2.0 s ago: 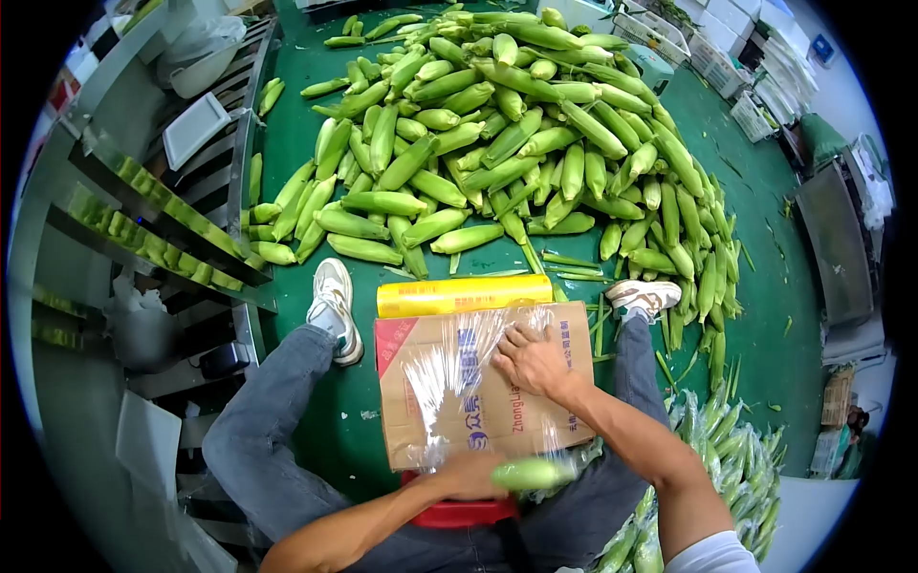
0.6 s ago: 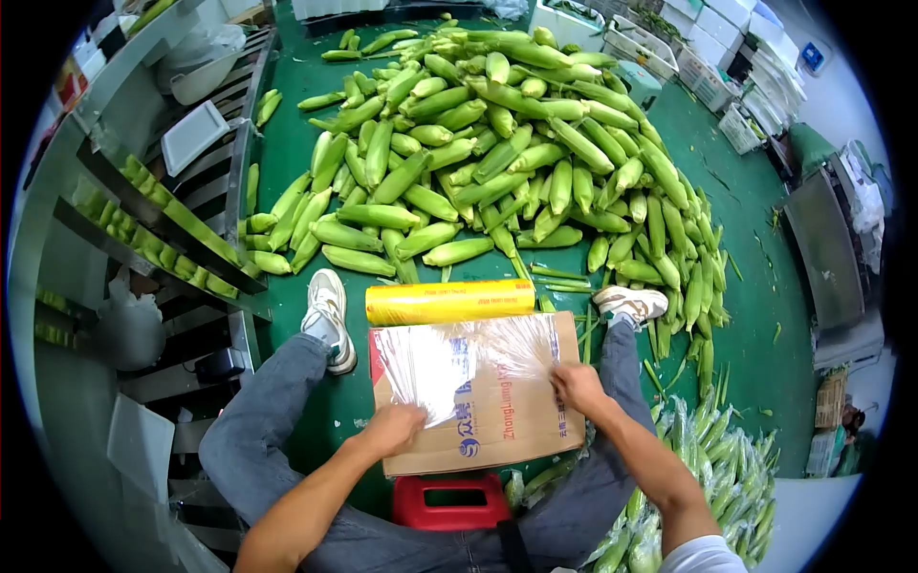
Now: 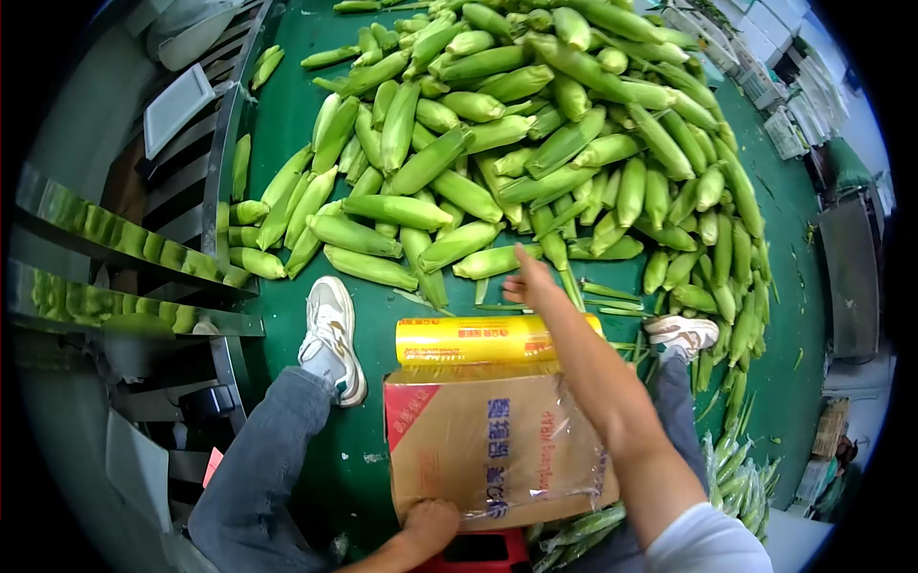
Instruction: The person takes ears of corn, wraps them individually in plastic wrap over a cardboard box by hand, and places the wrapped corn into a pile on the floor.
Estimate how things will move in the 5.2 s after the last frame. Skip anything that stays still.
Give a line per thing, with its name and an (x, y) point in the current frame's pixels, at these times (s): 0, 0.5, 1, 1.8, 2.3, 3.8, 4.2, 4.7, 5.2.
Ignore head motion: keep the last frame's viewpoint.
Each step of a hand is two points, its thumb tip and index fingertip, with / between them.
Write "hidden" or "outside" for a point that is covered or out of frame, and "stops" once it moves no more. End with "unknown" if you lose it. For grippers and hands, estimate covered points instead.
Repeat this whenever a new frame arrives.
ear of corn: (495, 261) (554, 428) (517, 483) (523, 471) (519, 509) hidden hidden hidden hidden
ear of corn: (459, 245) (459, 245) (459, 245) (459, 245) (459, 245) (459, 245) (459, 245) (459, 245) (497, 384)
left hand: (448, 518)/(444, 516) (437, 532)/(438, 524) (498, 482)/(489, 467) (483, 495)/(503, 469) (481, 506)/(476, 484) (488, 465)/(481, 458) (456, 498)/(451, 495) (447, 517)/(447, 511) (445, 520)/(449, 513)
right hand: (514, 244)/(515, 262) (551, 462)/(561, 428) (525, 500)/(524, 467) (557, 422)/(552, 429) (545, 518)/(553, 490) (657, 558)/(671, 545) (612, 459)/(613, 454) (515, 297)/(527, 311) (513, 421)/(511, 379)

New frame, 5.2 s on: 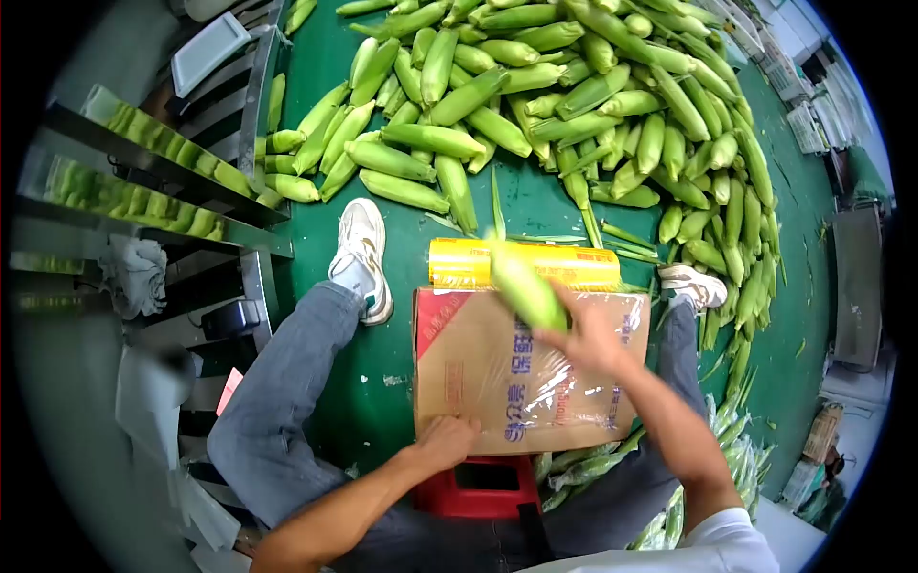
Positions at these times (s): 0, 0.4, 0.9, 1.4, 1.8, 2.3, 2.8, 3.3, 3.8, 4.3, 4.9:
ear of corn: (526, 289) (528, 389) (565, 368) (532, 399) (539, 403) (562, 467) (593, 513) hidden hidden hidden hidden
ear of corn: (432, 140) (432, 140) (432, 140) (432, 140) (432, 140) (432, 140) (432, 140) (432, 140) (432, 140) (432, 140) (525, 378)
left hand: (464, 439)/(468, 431) (499, 365)/(496, 368) (518, 390)/(533, 363) (505, 422)/(516, 382) (519, 392)/(514, 363) (542, 483)/(543, 463) (581, 512)/(568, 497) (500, 387)/(500, 382) (449, 436)/(446, 431) (467, 441)/(464, 438) (456, 442)/(454, 438)
right hand: (541, 324)/(541, 283) (558, 406)/(547, 369) (592, 413)/(607, 399) (573, 390)/(579, 376) (577, 383)/(588, 369) (555, 369)/(559, 344) (608, 536)/(614, 502) (669, 481)/(686, 464) (630, 419)/(633, 416) (469, 175)/(483, 138) (575, 398)/(573, 362)

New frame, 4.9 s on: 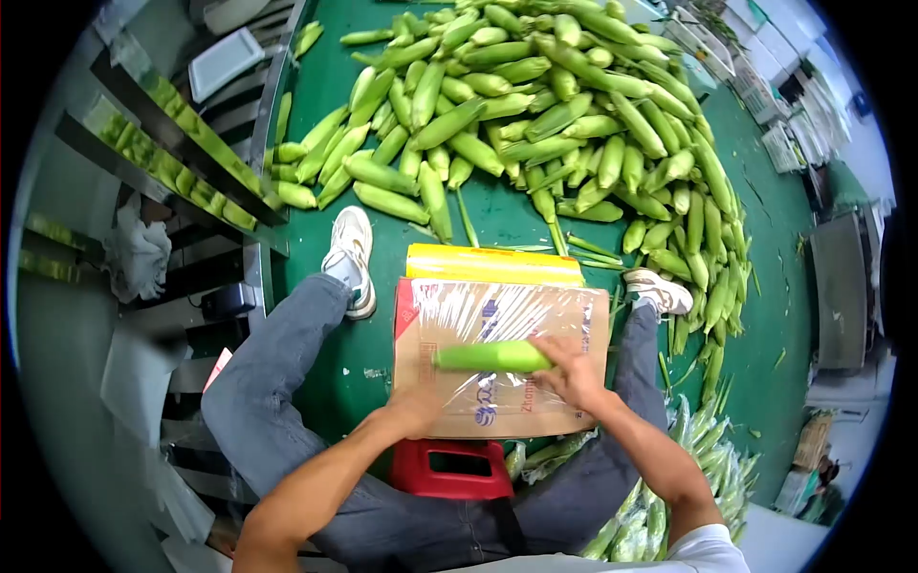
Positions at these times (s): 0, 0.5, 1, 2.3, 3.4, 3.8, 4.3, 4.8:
ear of corn: (492, 357) (516, 361) (508, 368) (522, 438) hidden hidden hidden hidden
ear of corn: (390, 203) (390, 203) (390, 203) (390, 203) (390, 203) (390, 203) (390, 203) (466, 280)
left hand: (429, 417)/(427, 415) (493, 369)/(486, 346) (464, 381)/(483, 356) (494, 453)/(508, 431) (464, 373)/(463, 363) (438, 413)/(439, 408) (454, 429)/(449, 425) (442, 416)/(444, 415)
right hand: (537, 373)/(533, 337) (539, 381)/(553, 345) (594, 383)/(589, 388) (522, 348)/(527, 328) (637, 476)/(656, 466) (593, 408)/(595, 403) (423, 226)/(436, 202) (493, 307)/(496, 287)

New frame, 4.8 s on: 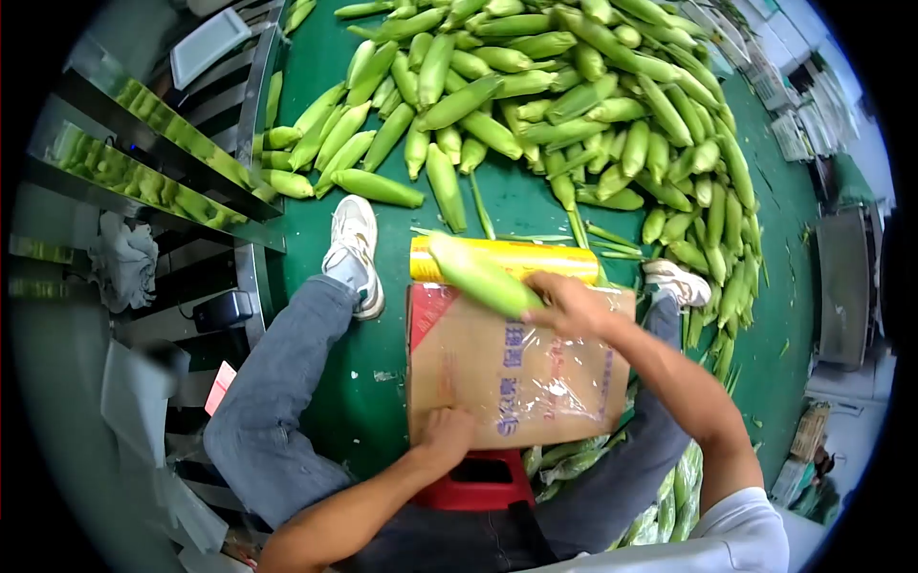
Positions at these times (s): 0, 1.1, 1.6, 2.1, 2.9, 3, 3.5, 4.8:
ear of corn: (485, 279) (536, 382) (522, 392) (512, 347) (549, 566) (558, 569) hidden hidden
left hand: (462, 428)/(464, 425) (491, 397)/(520, 372) (503, 406)/(491, 380) (533, 367)/(533, 345) (547, 556)/(556, 545) (569, 563)/(569, 546) (487, 399)/(485, 386) (476, 424)/(471, 422)
right hand: (522, 318)/(524, 294) (592, 413)/(592, 416) (556, 404)/(563, 381) (553, 338)/(561, 330) (593, 561)/(555, 527) outside/(571, 550) outside (393, 218)/(397, 192)

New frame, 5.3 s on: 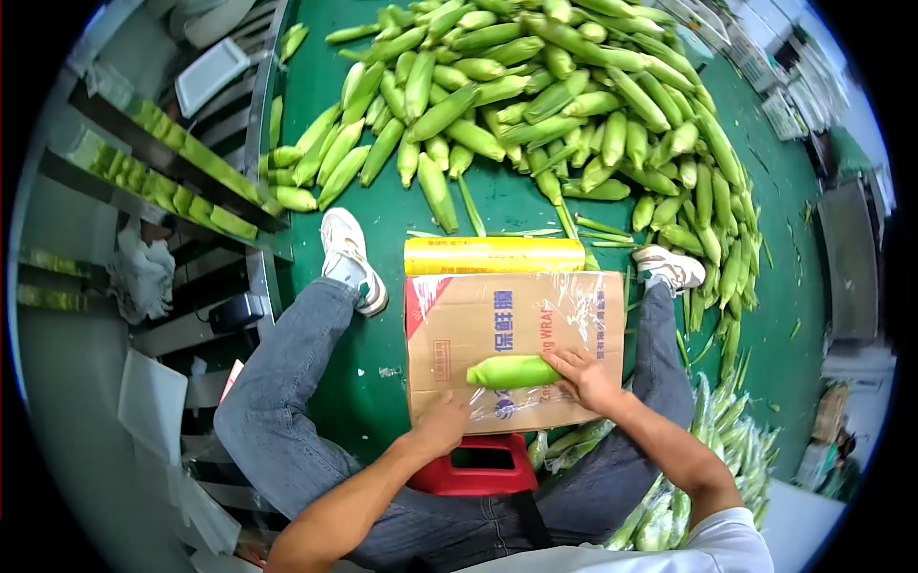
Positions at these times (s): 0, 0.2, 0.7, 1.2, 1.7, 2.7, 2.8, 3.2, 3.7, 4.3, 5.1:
ear of corn: (514, 372) (520, 371) (549, 370) (525, 379) (530, 384) (556, 547) (571, 529) (646, 547) hidden hidden hidden
ear of corn: (438, 193) (438, 193) (438, 193) (438, 193) (438, 193) (438, 193) (438, 193) (438, 193) (438, 193) (438, 193) (497, 285)
left hand: (458, 421)/(463, 415) (481, 348)/(478, 349) (498, 382)/(513, 352) (489, 392)/(502, 360) (487, 365)/(483, 338) (528, 536)/(559, 535) (550, 517)/(573, 523) (598, 539)/(626, 526) (462, 369)/(466, 357) (435, 419)/(434, 417) (447, 365)/(446, 351)
right hand: (558, 380)/(544, 349) (557, 386)/(544, 357) (578, 400)/(587, 383) (550, 354)/(550, 349) (555, 362)/(564, 343) (637, 421)/(572, 418) (673, 444)/(602, 452) (688, 497)/(682, 507) (601, 366)/(617, 353) (603, 402)/(604, 396) (525, 317)/(519, 279)

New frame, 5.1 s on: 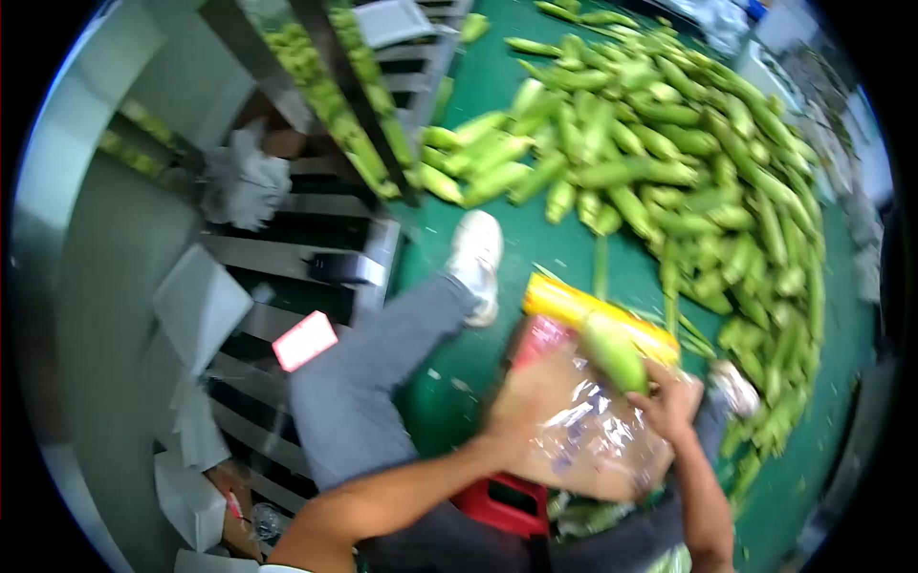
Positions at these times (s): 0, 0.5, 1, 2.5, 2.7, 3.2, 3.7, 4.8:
ear of corn: (614, 355) (596, 434) (613, 428) (626, 395) (606, 468) (581, 553) outside hidden
left hand: (538, 408)/(537, 393) (594, 412)/(593, 401) (591, 443)/(603, 405) (610, 402)/(628, 379) (576, 475)/(596, 451) (585, 539)/(577, 538) (569, 441)/(573, 416) (514, 442)/(510, 440)
right hand: (629, 394)/(637, 360) (613, 462)/(620, 429) (634, 461)/(626, 471) (643, 387)/(643, 388) (626, 406)/(630, 399) (619, 555)/(618, 530) outside (629, 194)/(632, 217)

